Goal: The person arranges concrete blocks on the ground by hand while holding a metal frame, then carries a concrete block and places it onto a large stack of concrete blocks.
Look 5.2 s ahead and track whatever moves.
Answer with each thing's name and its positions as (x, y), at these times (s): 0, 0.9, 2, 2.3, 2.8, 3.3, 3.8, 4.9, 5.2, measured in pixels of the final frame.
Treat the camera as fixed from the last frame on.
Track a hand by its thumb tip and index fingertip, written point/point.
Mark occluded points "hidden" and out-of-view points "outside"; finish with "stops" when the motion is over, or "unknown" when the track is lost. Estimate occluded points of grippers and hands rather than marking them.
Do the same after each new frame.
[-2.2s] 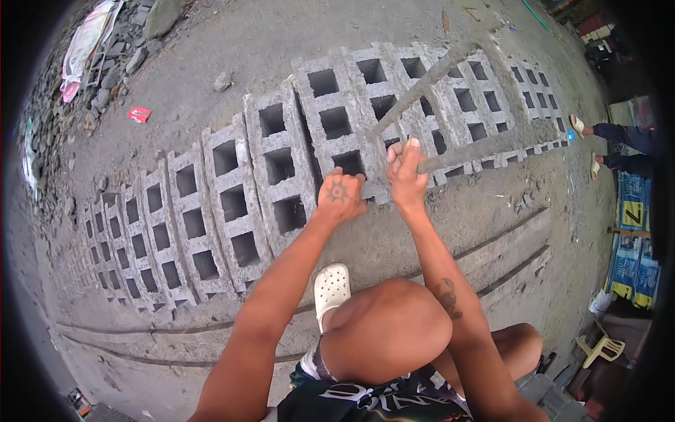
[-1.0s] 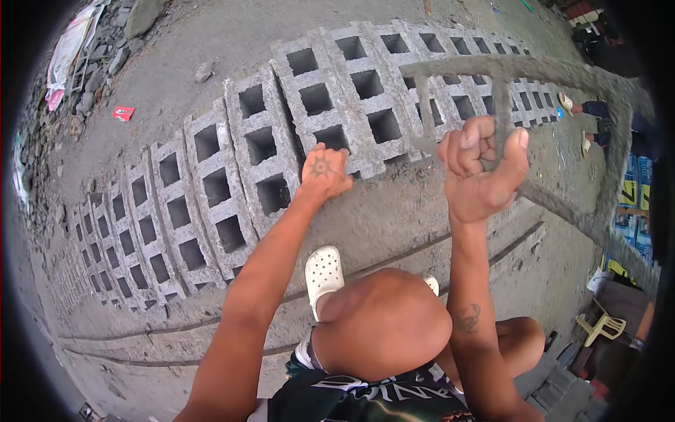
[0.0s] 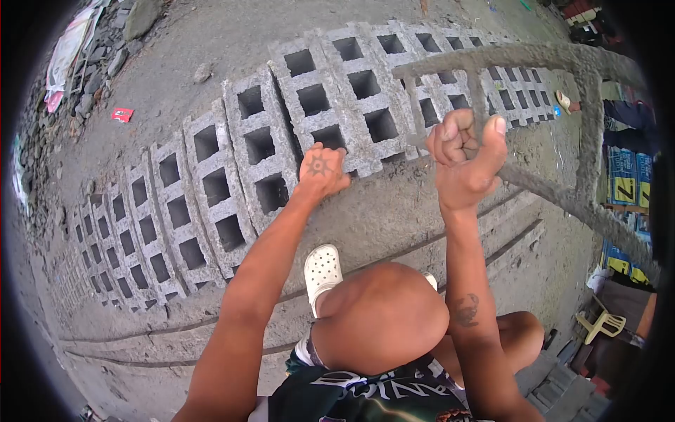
ladder-shaped metal frame: (527, 124) (512, 258) (484, 236) (525, 262) (517, 269) (519, 276) (441, 208) (454, 212) (528, 276)
gray three-hole concrete block: (313, 99) (322, 138) (320, 118) (330, 141) (322, 144) stops
gray three-hole concrete block: (364, 83) (364, 83) (364, 83) (364, 83) (368, 84) (387, 129) (404, 109) (417, 117) (420, 128)
left hand: (346, 177)/(338, 163) (352, 220)/(340, 207) (344, 197)/(335, 181) (358, 225)/(347, 203) (391, 163)/(382, 144) (397, 208)/(389, 194) (416, 189)/(405, 158) (415, 182)/(406, 163) (411, 199)/(401, 172)
right hand: (501, 116)/(451, 138) (503, 248)/(486, 244) (461, 227)/(444, 228) (514, 246)/(501, 240) (503, 257)/(491, 256) (507, 264)/(496, 259) (427, 217)/(412, 219) (438, 218)/(418, 220) (518, 261)/(507, 252)

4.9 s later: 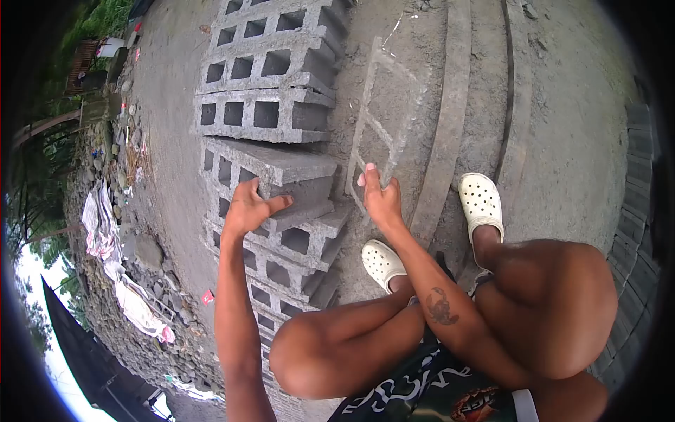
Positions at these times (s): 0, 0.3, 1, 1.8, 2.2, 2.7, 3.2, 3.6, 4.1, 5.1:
ladder-shaped metal frame: (382, 129) (516, 95) hidden outside outside outside outside outside outside (428, 17)
gray three-hole concrete block: (230, 172) (242, 171) (246, 175) (244, 168) stops
gray three-hole concrete block: (233, 113) (233, 113) (233, 113) (233, 113) (232, 114) (278, 126) (247, 110) (246, 111) (245, 114) (249, 117)
left hand: (288, 196)/(276, 187) (312, 198)/(292, 186) (336, 205)/(310, 183) (332, 196)/(311, 183) (297, 111)/(268, 108) (353, 138)/(342, 138) (320, 110)/(303, 108) (317, 116)/(305, 106) (312, 119)/(301, 110) (321, 121)/(307, 113)
right hand: (371, 159)/(364, 179) (477, 98)/(450, 108) outside outside outside outside outside outside outside (410, 40)/(404, 60)

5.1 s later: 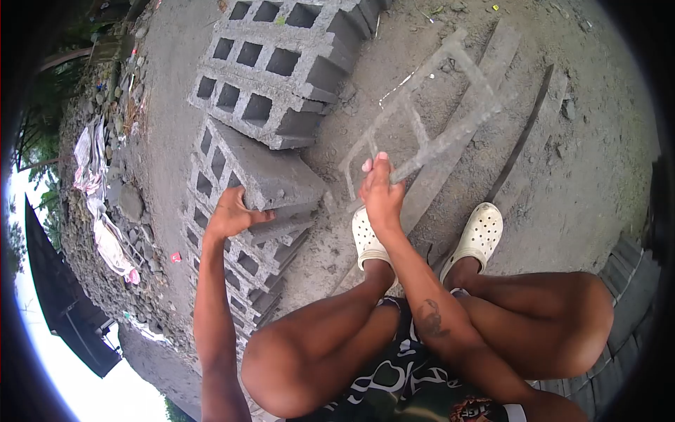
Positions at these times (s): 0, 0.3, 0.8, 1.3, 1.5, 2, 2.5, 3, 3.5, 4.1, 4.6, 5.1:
ladder-shaped metal frame: (420, 124) (377, 137) (491, 91) (533, 116) (553, 128) outside (131, 4) (130, 8) (143, 5) (575, 92) (589, 143) (558, 115)
gray three-hole concrete block: (224, 165) (223, 163) (249, 175) stops
gray three-hole concrete block: (228, 97) (228, 97) (228, 97) (228, 97) (227, 98) (228, 99) (229, 99) (227, 100) (227, 101) (229, 103) (247, 117) (238, 113)
left hand: (270, 218)/(264, 198) (269, 216)/(263, 199) (312, 220)/(293, 213) (295, 116)/(277, 113) (291, 118)/(275, 112) (287, 116)/(275, 114) (287, 118)/(277, 115) (282, 121)/(274, 118) (284, 121)/(274, 117) (289, 127)/(279, 123) (314, 159)/(297, 148) (302, 155)/(284, 144)
right hand: (383, 153)/(367, 173) (357, 183)/(347, 199) (458, 108)/(435, 122) (508, 130)/(483, 138) (530, 138)/(505, 143) outside/(180, 31) (156, 51)/(173, 69) (148, 39)/(167, 56) (155, 39)/(173, 54) (533, 69)/(487, 78) (562, 103)/(530, 99) (500, 87)/(474, 92)

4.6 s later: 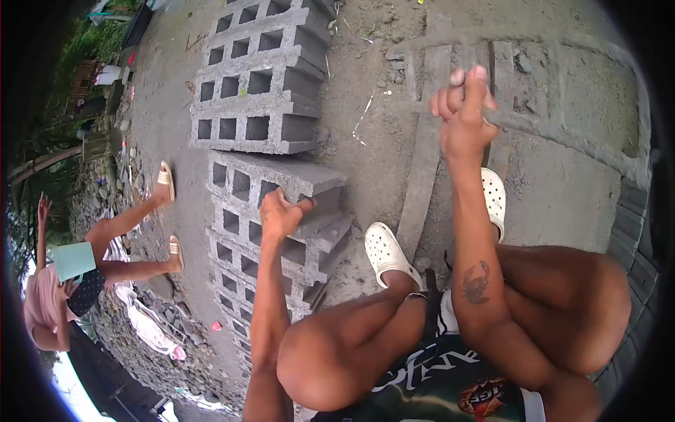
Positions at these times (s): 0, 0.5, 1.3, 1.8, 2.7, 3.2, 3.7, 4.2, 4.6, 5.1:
ladder-shaped metal frame: (522, 90) (489, 81) (416, 106) (457, 98) (474, 40) (559, 89) hidden hidden hidden (143, 31)
left hand: (308, 205)/(291, 199) (295, 205)/(279, 200) (294, 201)/(280, 197) (295, 201)/(279, 197) (306, 172)/(282, 168) (292, 131)/(276, 129) (288, 132)/(274, 128) (294, 127)/(270, 125) (289, 125)/(273, 126) (285, 126)/(271, 129)
right hand: (481, 70)/(452, 82) (429, 84)/(409, 99) (383, 147)/(372, 164) (407, 122)/(388, 139) (444, 44)/(415, 56) (540, 86)/(513, 88) unknown

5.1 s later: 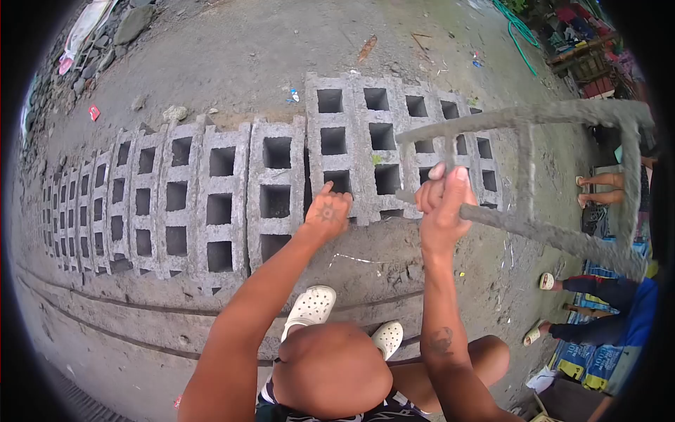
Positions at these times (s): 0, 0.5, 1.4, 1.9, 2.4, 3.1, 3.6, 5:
ladder-shaped metal frame: (522, 177) (483, 98) (441, 73) (453, 83) (502, 164) (469, 332) (438, 292) (484, 317)
gray three-hole concrete block: (333, 140) (332, 140) (332, 140) (332, 141) (334, 141) (338, 169) (345, 169) (340, 175)
left hand: (345, 219)/(341, 205) (345, 222)/(342, 204) (345, 221)/(342, 204) (345, 220)/(342, 203) (346, 222)/(341, 207) (338, 253)/(333, 235) (342, 254)/(336, 235) (357, 261)/(352, 242)
right hand: (464, 168)/(435, 176) (429, 114)/(407, 127) (404, 95)/(384, 109) (411, 109)/(389, 126) (448, 190)/(423, 197) (462, 325)/(453, 318) (420, 287)/(406, 286) (477, 307)/(469, 298)

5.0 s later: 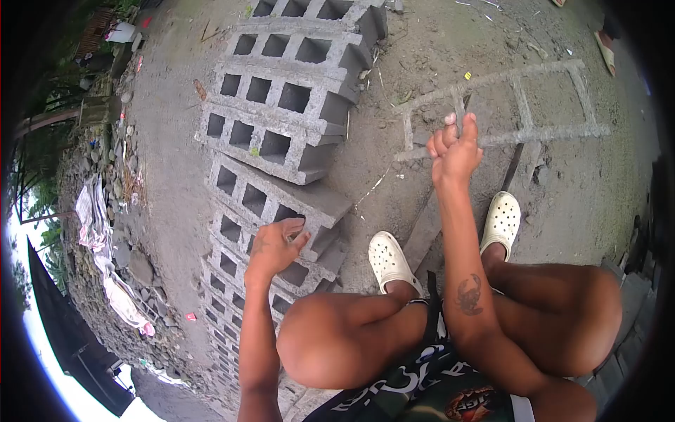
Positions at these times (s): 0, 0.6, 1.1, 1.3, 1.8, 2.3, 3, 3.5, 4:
ladder-shaped metal frame: (496, 111) (485, 75) (294, 32) (302, 24) (304, 5) (540, 124) (554, 139) (464, 143) (423, 143)
gray three-hole concrete block with green speck: (242, 134) (242, 133) (242, 134) (242, 134) (241, 135) (234, 140) (250, 147) (256, 147) (257, 148)
left hand: (307, 235)/(298, 222) (309, 154)/(293, 151) (309, 156)/(293, 151) (309, 154)/(293, 151) (308, 155)/(292, 152) (301, 171)/(283, 161) (321, 187)/(300, 174) (331, 187)/(315, 175) (334, 183)/(318, 172)
right hand: (472, 113)/(450, 118) (442, 75)/(402, 104) (284, 90)/(292, 113) (256, 51)/(262, 86) (260, 28)/(253, 75) (486, 123)/(457, 134) (519, 146)/(497, 154) (435, 149)/(414, 162) (409, 169)/(394, 186)

